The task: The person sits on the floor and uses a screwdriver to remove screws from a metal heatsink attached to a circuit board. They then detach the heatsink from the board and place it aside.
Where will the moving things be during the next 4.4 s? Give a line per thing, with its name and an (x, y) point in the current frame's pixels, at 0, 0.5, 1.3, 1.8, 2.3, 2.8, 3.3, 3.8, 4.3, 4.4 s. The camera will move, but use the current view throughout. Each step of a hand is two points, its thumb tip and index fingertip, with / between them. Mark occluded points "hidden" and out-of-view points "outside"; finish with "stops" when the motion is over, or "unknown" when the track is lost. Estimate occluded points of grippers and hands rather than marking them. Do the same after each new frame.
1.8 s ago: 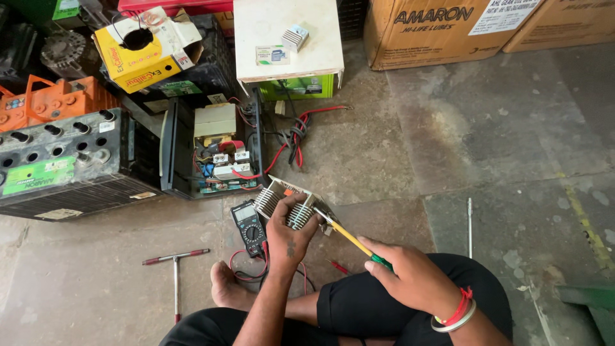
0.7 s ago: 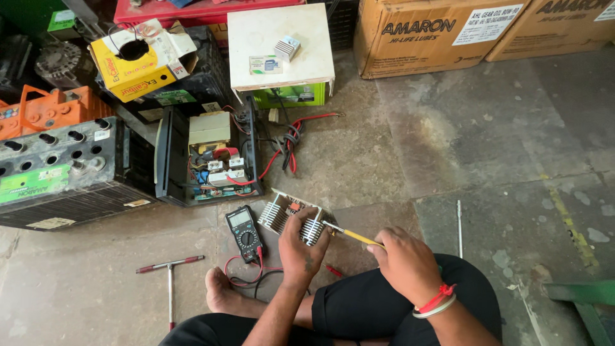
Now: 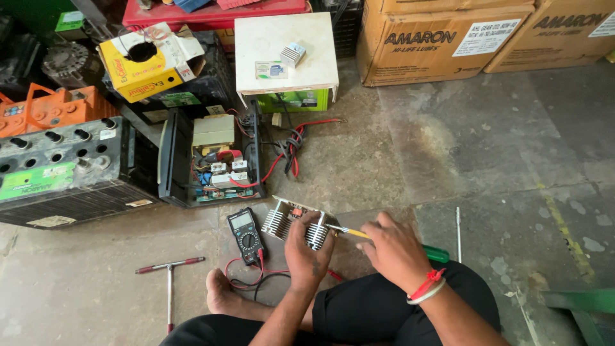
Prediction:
screwdriver with green handle and yellow shaft: (386, 241) (387, 240) (390, 237) (392, 243) (394, 242) (396, 244) (388, 240) (366, 256) (352, 254) (351, 253)
left hand: (331, 232)/(315, 214) (334, 233)/(314, 213) (333, 234)/(313, 211) (334, 235)/(315, 211) (337, 239)/(320, 214) (339, 241)/(323, 214) (334, 237)/(318, 214) (330, 233)/(307, 208) (321, 228)/(301, 206) (320, 227)/(300, 204)
right hand: (364, 242)/(368, 234) (360, 239)/(365, 230) (351, 235)/(358, 231) (347, 236)/(353, 231) (349, 236)/(351, 232) (346, 238)/(350, 232) (336, 230)/(341, 229) (328, 222)/(331, 225) stops

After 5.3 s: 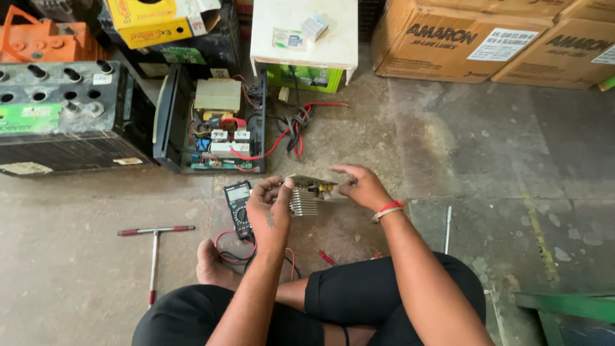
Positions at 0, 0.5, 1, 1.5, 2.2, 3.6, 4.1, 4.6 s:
circuit board with finned metal heatsinks: (307, 192) (300, 196) (338, 169) (366, 148) (310, 201) (304, 211) (306, 216) (319, 227)
screwdriver with green handle and yellow shaft: (357, 205) (356, 188) (408, 173) (431, 175) hidden outside (345, 187) (347, 184)
left hand: (287, 183)/(282, 182) (277, 182)/(266, 178) (314, 205)/(310, 200) (331, 192)/(330, 196) (283, 185)/(293, 190) (287, 188)/(293, 189) (282, 178)/(297, 188) (303, 197)/(312, 205)
right hand: (341, 193)/(333, 172) (317, 205)/(318, 179) (362, 174)/(368, 161) (385, 158)/(396, 146) (323, 215)/(333, 203) (362, 335)/(358, 316) (354, 199)/(356, 178) (366, 179)/(385, 155)

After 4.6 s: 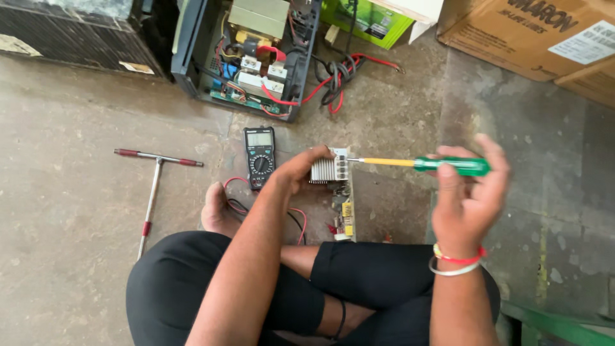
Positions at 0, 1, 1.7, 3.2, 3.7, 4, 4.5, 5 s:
screwdriver with green handle and yellow shaft: (415, 163) (396, 169) (368, 145) (358, 133) (367, 136) (369, 137) (364, 132) (369, 137)
right hand: (444, 166)/(477, 143) (412, 170)/(437, 142) (393, 123)/(384, 112) (398, 110)/(376, 112) (410, 108)/(379, 121) (407, 105)/(378, 124) (404, 109)/(374, 116) (412, 110)/(378, 120)

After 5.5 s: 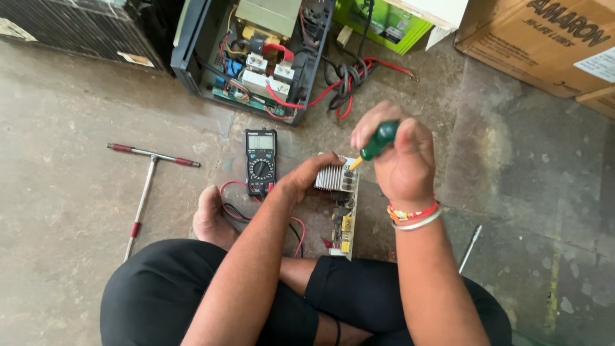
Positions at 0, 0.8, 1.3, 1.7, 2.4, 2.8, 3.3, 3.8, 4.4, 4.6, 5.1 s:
screwdriver with green handle and yellow shaft: (368, 152) (375, 158) (374, 154) (373, 154) (372, 153) (375, 158) (423, 150) (381, 181) (379, 180) (380, 182) (393, 174)
left hand: (339, 160)/(345, 171) (339, 159)/(345, 170) (341, 159)/(345, 171) (341, 159)/(345, 169) (345, 162)/(347, 171) (344, 152)/(349, 165) (348, 150)/(349, 167) (346, 145)/(353, 166) (341, 138)/(353, 168) (342, 140)/(352, 166) (336, 134)/(353, 165)
right hand: (417, 132)/(377, 138) (433, 122)/(378, 154) (431, 117)/(377, 151) (427, 120)/(371, 143) (422, 121)/(369, 154) (429, 122)/(376, 156) (409, 141)/(391, 143) (347, 179)/(359, 175) (347, 184)/(352, 169) (347, 182)/(352, 168) (368, 164)/(368, 162)

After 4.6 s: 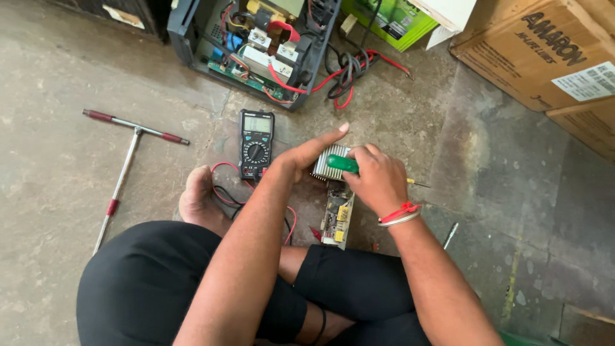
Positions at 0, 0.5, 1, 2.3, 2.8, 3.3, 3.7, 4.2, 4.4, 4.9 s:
screwdriver with green handle and yellow shaft: (378, 174) (392, 167) (403, 182) (386, 173) (383, 174) (401, 152) (399, 154) (406, 148) (399, 173) (396, 177)
left hand: (343, 129)/(346, 157) (337, 122)/(347, 156) (328, 122)/(338, 149) (329, 126)/(313, 145) (316, 115)/(319, 120) (371, 141)/(378, 136) (372, 143)/(377, 140) (364, 129)/(357, 112) (348, 142)/(327, 116) (341, 157)/(336, 165)
right hand: (344, 172)/(351, 158) (369, 155)/(368, 153) (385, 185)/(385, 177) (351, 171)/(355, 164) (346, 175)/(358, 163) (380, 146)/(382, 145) (381, 148)/(383, 140) (386, 144)/(396, 140) (382, 170)/(393, 171) (380, 174)/(390, 174)

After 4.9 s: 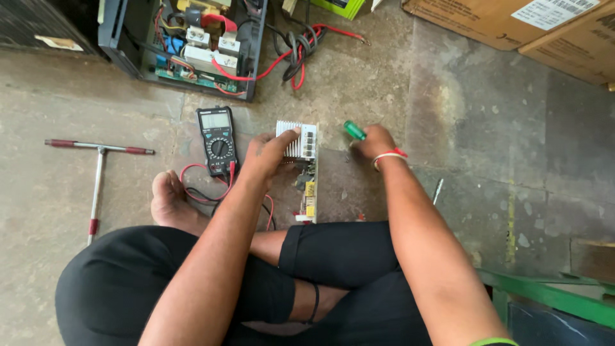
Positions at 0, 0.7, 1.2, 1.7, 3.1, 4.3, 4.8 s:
screwdriver with green handle and yellow shaft: (369, 141) (335, 115) (329, 121) (313, 119) (318, 112) (324, 107) (325, 108)
right hand: (353, 142)/(363, 140) (336, 105)/(347, 89) (320, 122)/(348, 67) (323, 101)/(314, 101) (365, 76)/(328, 96) (360, 74)/(330, 78) (365, 65)/(328, 80)

